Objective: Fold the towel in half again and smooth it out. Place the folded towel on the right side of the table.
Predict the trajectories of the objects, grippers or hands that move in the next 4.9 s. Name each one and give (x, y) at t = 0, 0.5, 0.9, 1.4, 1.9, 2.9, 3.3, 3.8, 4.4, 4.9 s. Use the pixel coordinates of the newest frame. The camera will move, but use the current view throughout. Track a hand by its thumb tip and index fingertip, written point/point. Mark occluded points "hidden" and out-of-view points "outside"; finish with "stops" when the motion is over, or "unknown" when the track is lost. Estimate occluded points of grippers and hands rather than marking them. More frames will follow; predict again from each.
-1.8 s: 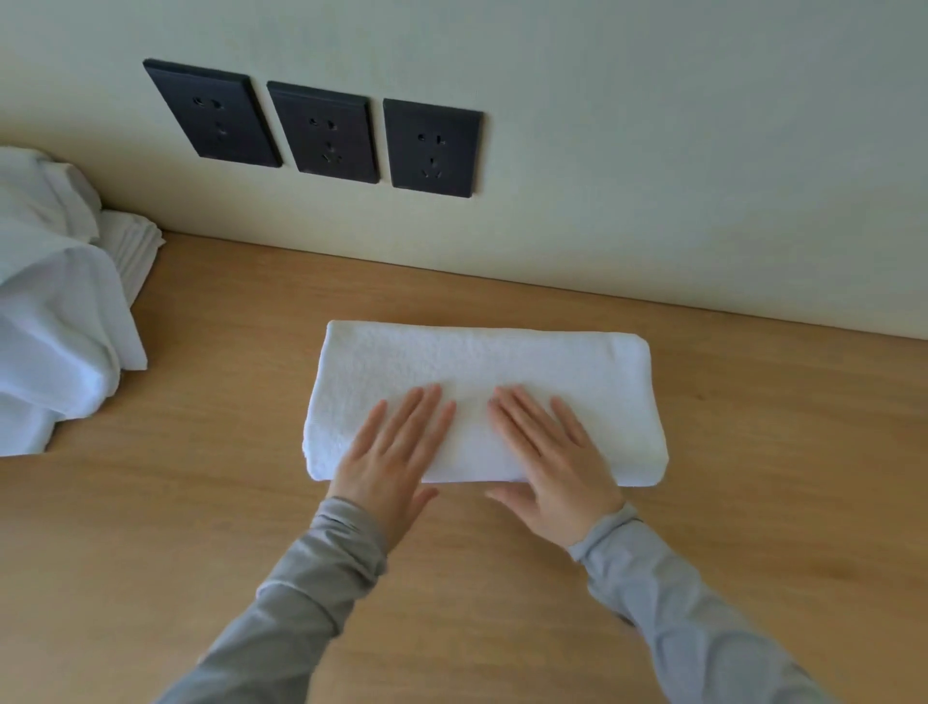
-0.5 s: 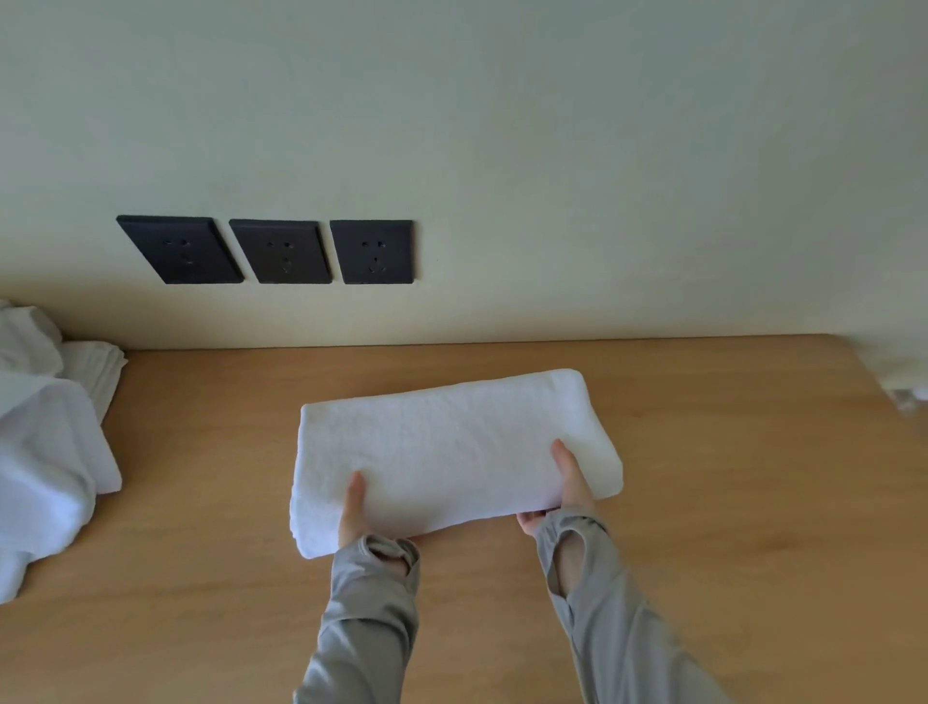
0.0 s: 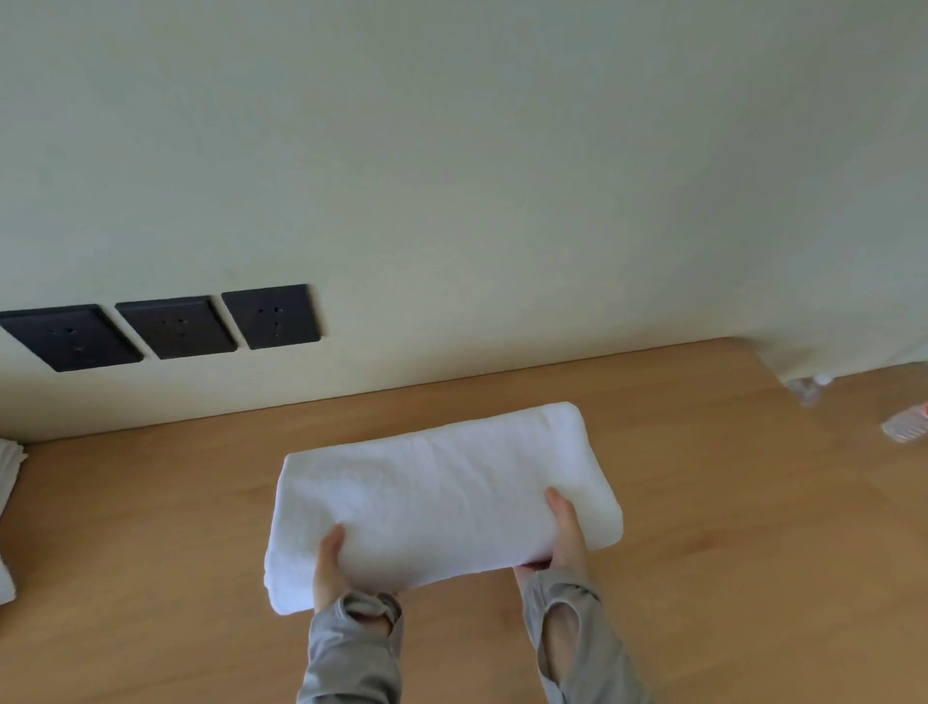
folded white towel: (441, 502) (673, 403) (701, 406) (674, 385) (678, 384) (704, 365) stops
left hand: (347, 511)/(343, 544) (648, 395)/(630, 423) (686, 395)/(669, 420) (656, 372)/(649, 412) (650, 386)/(616, 429) (218, 487)/(150, 432) unknown

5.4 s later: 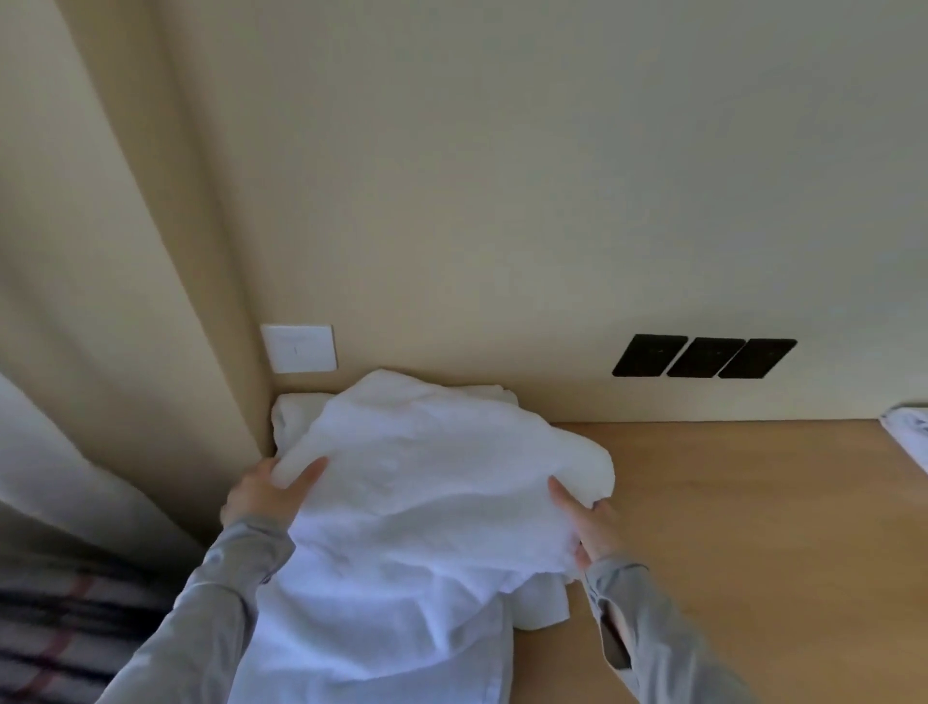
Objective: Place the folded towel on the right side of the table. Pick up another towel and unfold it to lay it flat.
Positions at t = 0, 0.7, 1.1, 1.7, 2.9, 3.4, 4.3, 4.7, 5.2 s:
white towel with embossed hotel logo: (435, 494) (530, 475) (837, 546) (806, 568) (802, 530) (793, 587) (837, 574) (820, 577) (829, 566)
left hand: (321, 457)/(292, 483) (450, 351)/(407, 383) (913, 381)/(799, 433) (839, 427)/(787, 400) (773, 637)/(786, 566) outside/(776, 616) (674, 668)/(667, 673) (667, 664)/(684, 667) (688, 687)/(675, 675)
right hand: (544, 482)/(554, 478) (820, 437)/(801, 426) outside outside outside outside outside/(702, 661) (704, 668)/(685, 662) (746, 633)/(712, 623)

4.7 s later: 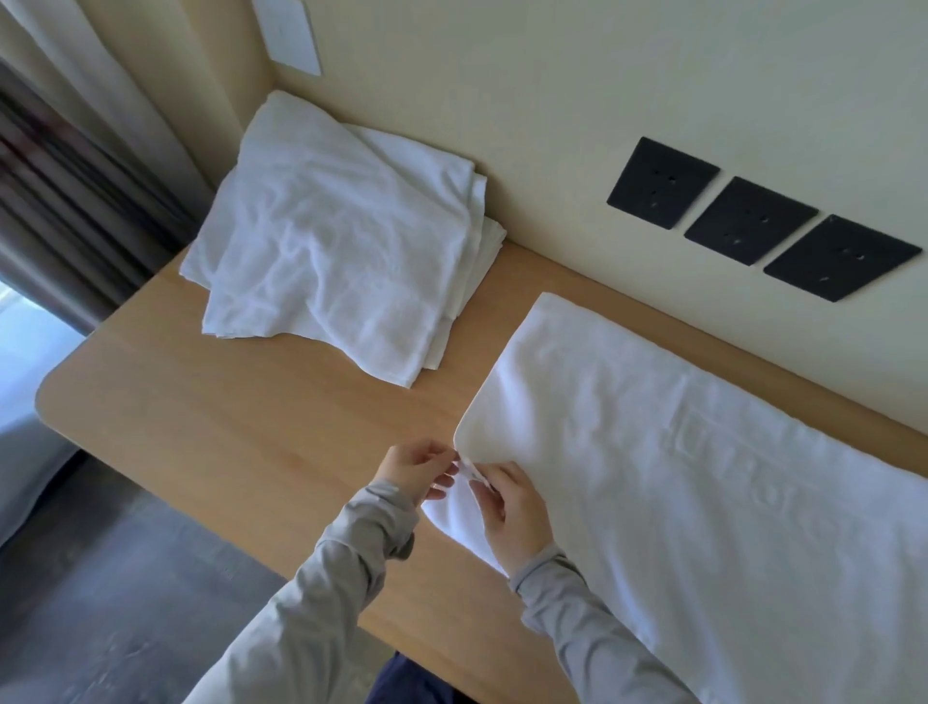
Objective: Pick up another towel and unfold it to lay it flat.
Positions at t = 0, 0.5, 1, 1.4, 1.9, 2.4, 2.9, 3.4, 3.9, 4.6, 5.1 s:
white towel with embossed hotel logo: (710, 530) (712, 513) (735, 532) (761, 556) (742, 553) (734, 550) (738, 557) (724, 558) (644, 535) (745, 579) (821, 616)
left hand: (447, 456)/(456, 463) (450, 479)/(449, 467) (460, 459)/(454, 470) (470, 441)/(470, 451) (444, 488)/(434, 495) (440, 483)/(428, 489) (440, 497)/(422, 492) (467, 477)/(440, 488) (511, 477)/(441, 431) outside outside
right hand: (481, 482)/(472, 471) (511, 459)/(485, 432) (480, 531)/(478, 533) (680, 608)/(648, 599) (725, 637)/(711, 683) (705, 643)/(696, 684) (680, 675)/(694, 695) outside outside outside outside

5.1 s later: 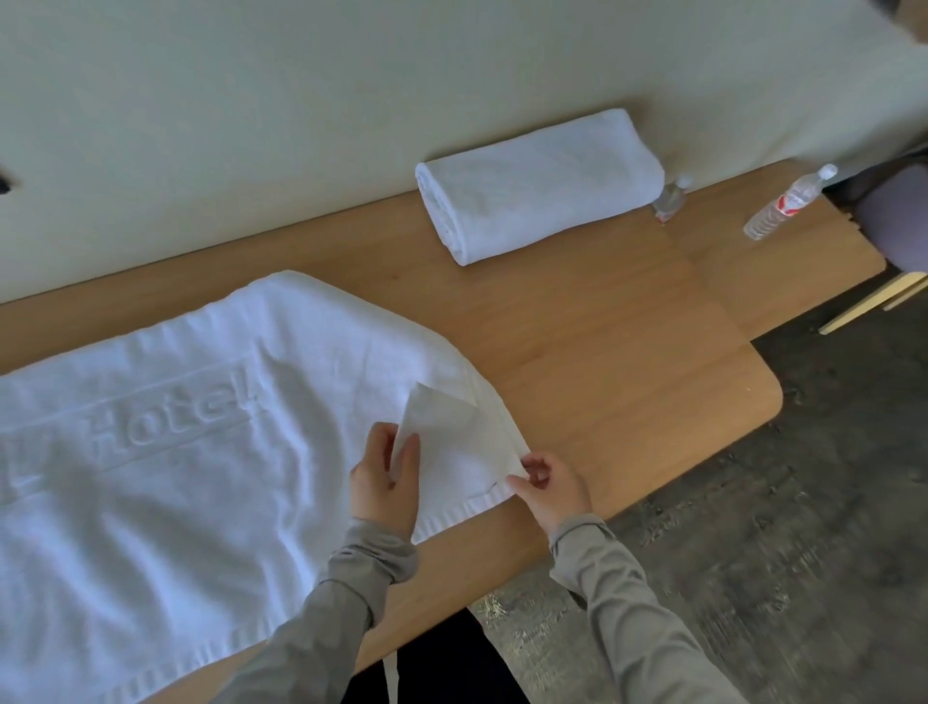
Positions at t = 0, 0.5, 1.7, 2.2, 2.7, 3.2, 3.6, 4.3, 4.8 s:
white towel with embossed hotel logo: (181, 486) (176, 481) (156, 488) (145, 491) (123, 497) (114, 509) (18, 506) outside outside
left hand: (416, 434)/(412, 454) (486, 481)/(482, 433) (475, 453)/(473, 416) (460, 440)/(468, 411) (449, 477)/(450, 402) (359, 492)/(375, 420) (149, 517)/(121, 486) outside outside
right hand: (509, 476)/(517, 467) (492, 446)/(492, 460) (469, 435)/(482, 443) (470, 460)/(478, 459) (458, 453)/(467, 451) (483, 432)/(433, 402) (363, 339)/(356, 349) (257, 375)/(253, 303) (247, 178)/(193, 167)

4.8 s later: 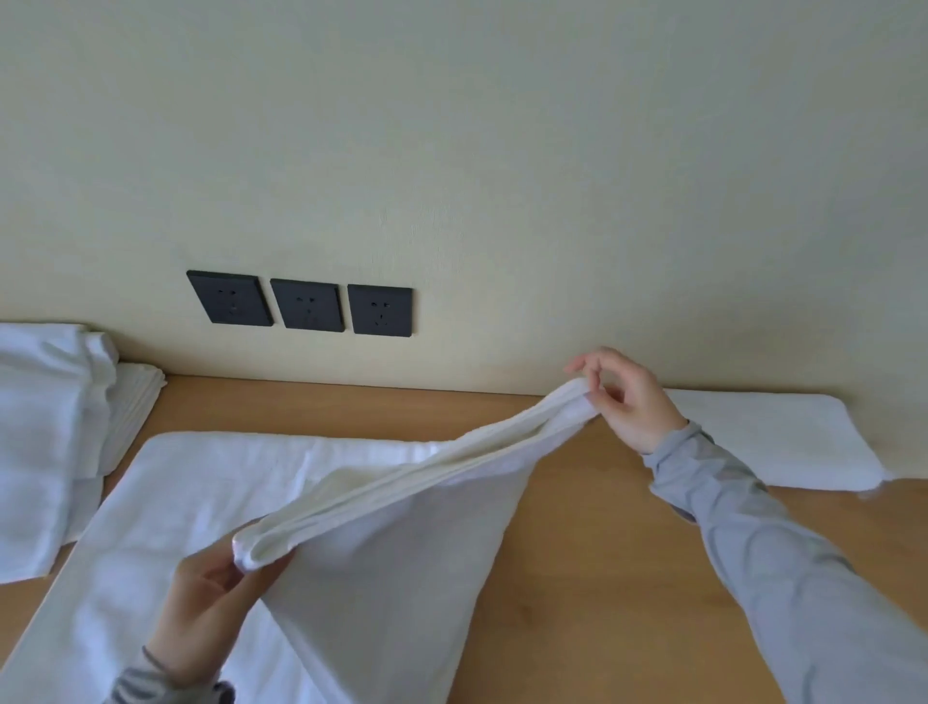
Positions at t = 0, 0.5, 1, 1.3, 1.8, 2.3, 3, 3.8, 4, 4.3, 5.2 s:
white towel with embossed hotel logo: (334, 573) (333, 532) (414, 253) (605, 16) outside hidden hidden outside hidden hidden (404, 551)
left hand: (285, 562)/(294, 530) (246, 491)/(260, 480) (39, 16)/(54, 15) outside unknown
right hand: (599, 395)/(590, 389) (571, 404)/(558, 378) (883, 59)/(921, 54) outside unknown

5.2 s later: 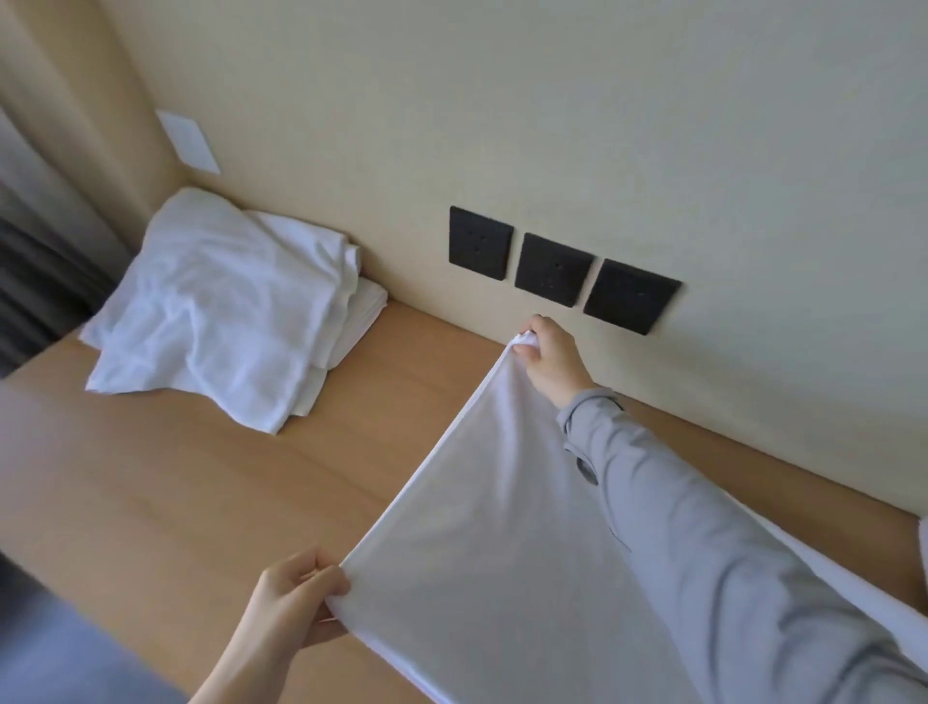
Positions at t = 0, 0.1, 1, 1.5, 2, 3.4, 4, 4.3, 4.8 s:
white towel with embossed hotel logo: (580, 581) (532, 570) (482, 543) (520, 560) (553, 597) (546, 625) (527, 597) (513, 596) (502, 599)
left hand: (344, 587)/(340, 597) (311, 586)/(303, 593) (344, 522)/(328, 485) (344, 520)/(325, 476) (397, 541)/(380, 504) (533, 607)/(499, 540) (494, 582)/(461, 522) (488, 579)/(460, 525) (478, 581)/(458, 519)
right hand: (529, 345)/(526, 341) (484, 359)/(479, 354) (406, 414)/(406, 379) (441, 488)/(449, 452) (404, 561)/(412, 515) (919, 666)/outside (852, 594)/(882, 616) (525, 540)/(536, 497) (738, 541)/(778, 527)

